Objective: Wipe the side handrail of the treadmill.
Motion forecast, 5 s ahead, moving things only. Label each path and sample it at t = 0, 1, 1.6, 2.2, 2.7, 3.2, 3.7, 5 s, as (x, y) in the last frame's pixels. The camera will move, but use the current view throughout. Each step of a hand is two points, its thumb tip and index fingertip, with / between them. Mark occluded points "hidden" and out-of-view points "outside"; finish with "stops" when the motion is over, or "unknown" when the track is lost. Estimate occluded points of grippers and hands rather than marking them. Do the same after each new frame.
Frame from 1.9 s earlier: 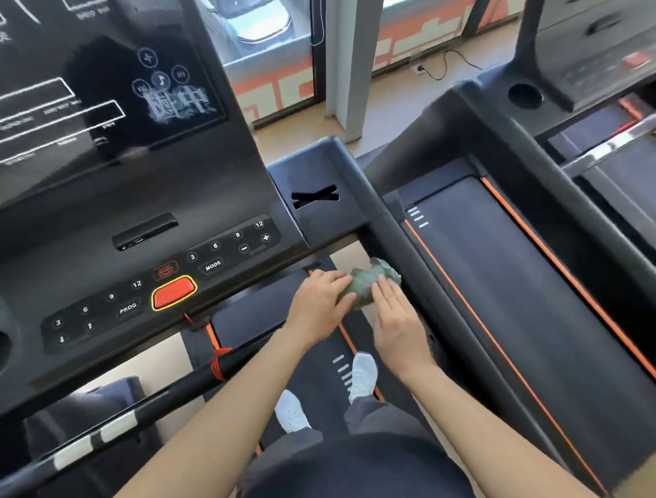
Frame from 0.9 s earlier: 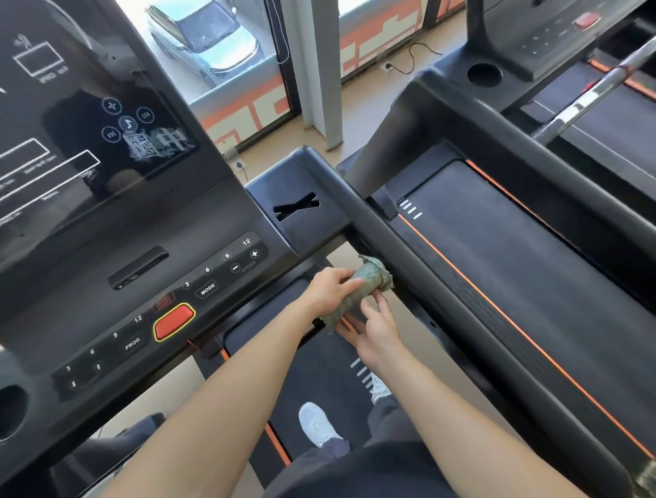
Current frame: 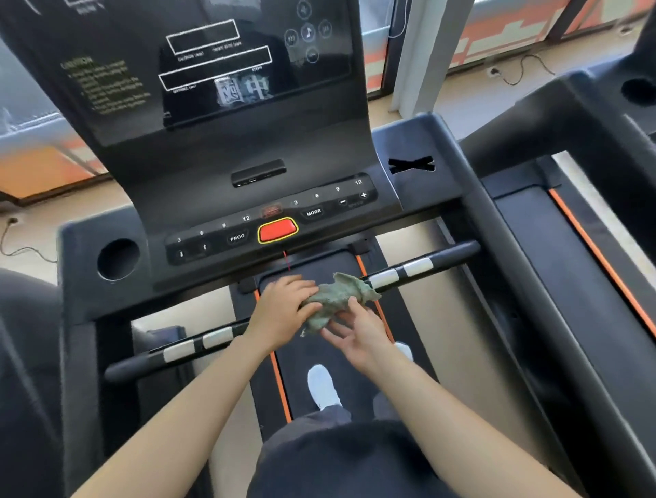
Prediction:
green cleaning cloth: (336, 298) (287, 318) (239, 333) (265, 325) (249, 333) (177, 360) (131, 373) (256, 331)
left hand: (320, 301)/(317, 291) (283, 337)/(280, 306) (236, 352)/(223, 323) (253, 344)/(258, 344) (251, 336)/(258, 326) (171, 366)/(180, 357) (111, 375)/(121, 375) (247, 326)/(257, 326)
right hand: (347, 300)/(339, 298) (299, 334)/(288, 316) (256, 346)/(243, 318) (293, 322)/(279, 307) (259, 319)/(242, 316) (193, 348)/(176, 342) (145, 365)/(118, 367) (283, 328)/(253, 317)

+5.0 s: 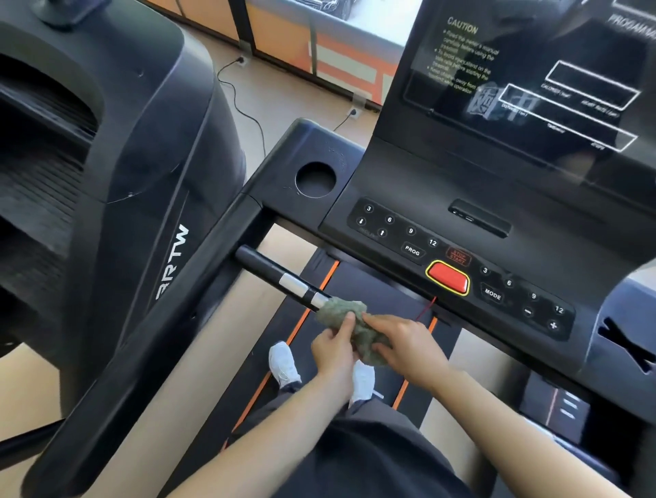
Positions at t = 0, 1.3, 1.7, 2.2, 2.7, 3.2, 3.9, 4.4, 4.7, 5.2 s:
green cleaning cloth: (354, 328) (257, 267) (281, 282) (249, 278) (255, 210) (263, 190) (319, 150) (306, 179) (274, 181) (303, 127)
left hand: (352, 318)/(357, 324) (237, 261)/(241, 262) (259, 283)/(262, 291) (236, 244)/(229, 248) (229, 173)/(223, 182) (236, 205)/(234, 189) (248, 217)/(237, 194) stops
right hand: (375, 348)/(361, 316) (269, 273)/(258, 252) (301, 295)/(294, 280) (278, 280)/(269, 267) (290, 192)/(285, 185) (250, 206)/(250, 177) (302, 153)/(324, 129) (287, 211)/(296, 180) (257, 213)/(261, 185) (285, 144)/(297, 120)

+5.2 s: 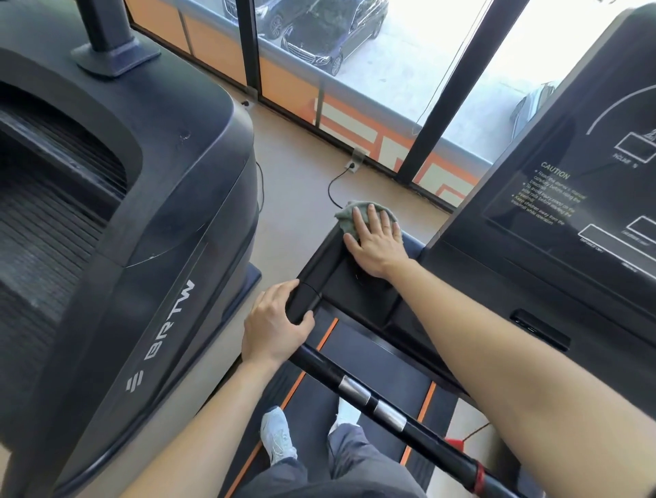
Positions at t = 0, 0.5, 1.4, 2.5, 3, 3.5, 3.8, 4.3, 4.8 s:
green cleaning cloth: (365, 218) (341, 281) (389, 249) (363, 270) (387, 265) (394, 233) (365, 226) (318, 292) (320, 290)
left hand: (309, 313)/(297, 283) (302, 312)/(295, 284) (303, 311)/(296, 284) (303, 312)/(295, 285) (303, 312)/(294, 285) (303, 313)/(295, 285) (305, 313)/(297, 284) (295, 304)/(298, 288) (311, 307)/(302, 270)
right hand: (346, 234)/(356, 209) (328, 320)/(327, 284) (364, 275)/(381, 249) (339, 300)/(351, 268) (369, 290)/(378, 266) (364, 243)/(384, 223) (330, 246)/(336, 218) (338, 300)/(319, 270) (345, 279)/(313, 249)

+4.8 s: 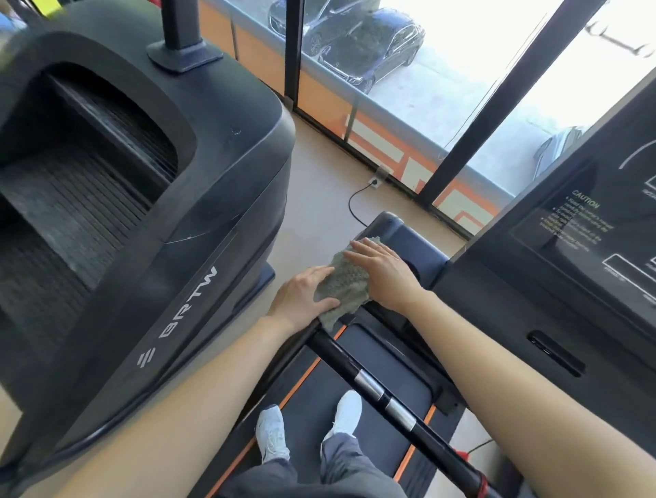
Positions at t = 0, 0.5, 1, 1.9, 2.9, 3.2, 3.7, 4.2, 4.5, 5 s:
green cleaning cloth: (346, 285) (318, 305) (268, 366) outside outside outside outside (247, 397) (289, 346) (336, 303)
left hand: (337, 300)/(332, 265) (311, 333)/(297, 295) (264, 403)/(236, 365) outside outside outside outside (227, 429)/(219, 388) (271, 381)/(268, 340) (328, 309)/(321, 274)
right hand: (371, 278)/(345, 247) (324, 324)/(306, 281) (284, 381)/(256, 341) outside outside outside outside/(148, 473) (270, 402)/(252, 375) (301, 358)/(296, 328) (342, 285)/(344, 263)

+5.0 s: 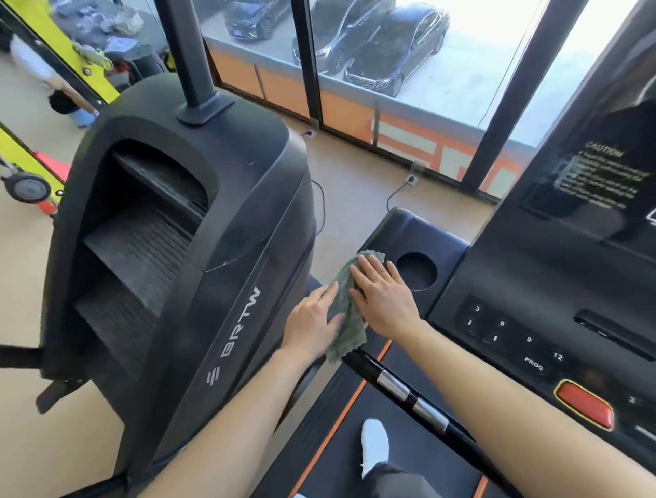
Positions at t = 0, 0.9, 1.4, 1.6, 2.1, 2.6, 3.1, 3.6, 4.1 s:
green cleaning cloth: (351, 305) (337, 313) (285, 372) (293, 363) (321, 326) (301, 352) (233, 438) outside outside
left hand: (343, 312)/(333, 279) (326, 334)/(318, 303) (275, 381)/(267, 371) (282, 369)/(279, 354) (303, 338)/(304, 329) (277, 366)/(283, 360) (205, 462)/(213, 436) outside outside
right hand: (353, 286)/(355, 265) (351, 315)/(338, 282) (281, 363)/(284, 345) (285, 348)/(294, 334) (306, 313)/(315, 313) (284, 340)/(295, 344) (221, 432)/(231, 421) outside/(171, 494) outside

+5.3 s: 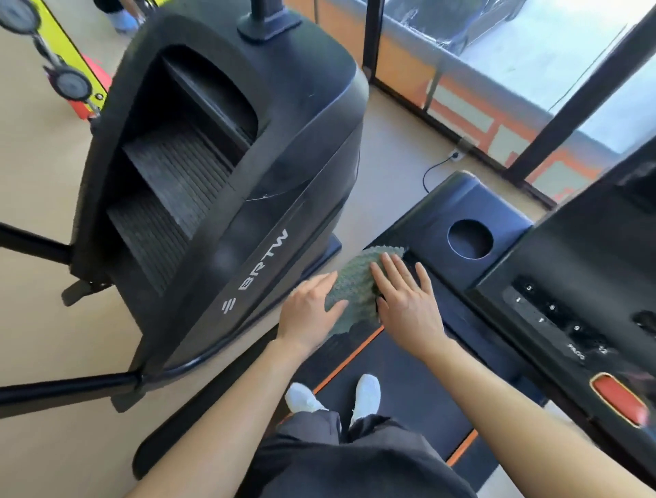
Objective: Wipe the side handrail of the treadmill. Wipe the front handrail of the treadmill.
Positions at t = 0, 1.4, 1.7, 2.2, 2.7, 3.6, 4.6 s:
green cleaning cloth: (360, 287) (333, 313) (325, 321) (334, 318) (287, 358) (173, 465) (230, 422)
left hand: (344, 301)/(333, 272) (315, 338)/(323, 299) (320, 325)/(334, 298) (329, 328)/(349, 298) (270, 378)/(291, 343) (138, 480)/(152, 451) (207, 422)/(212, 415)
right hand: (387, 301)/(378, 265) (326, 334)/(356, 303) (333, 320)/(355, 300) (345, 310)/(361, 299) (285, 363)/(317, 335) (157, 493)/(181, 447) (222, 423)/(247, 393)

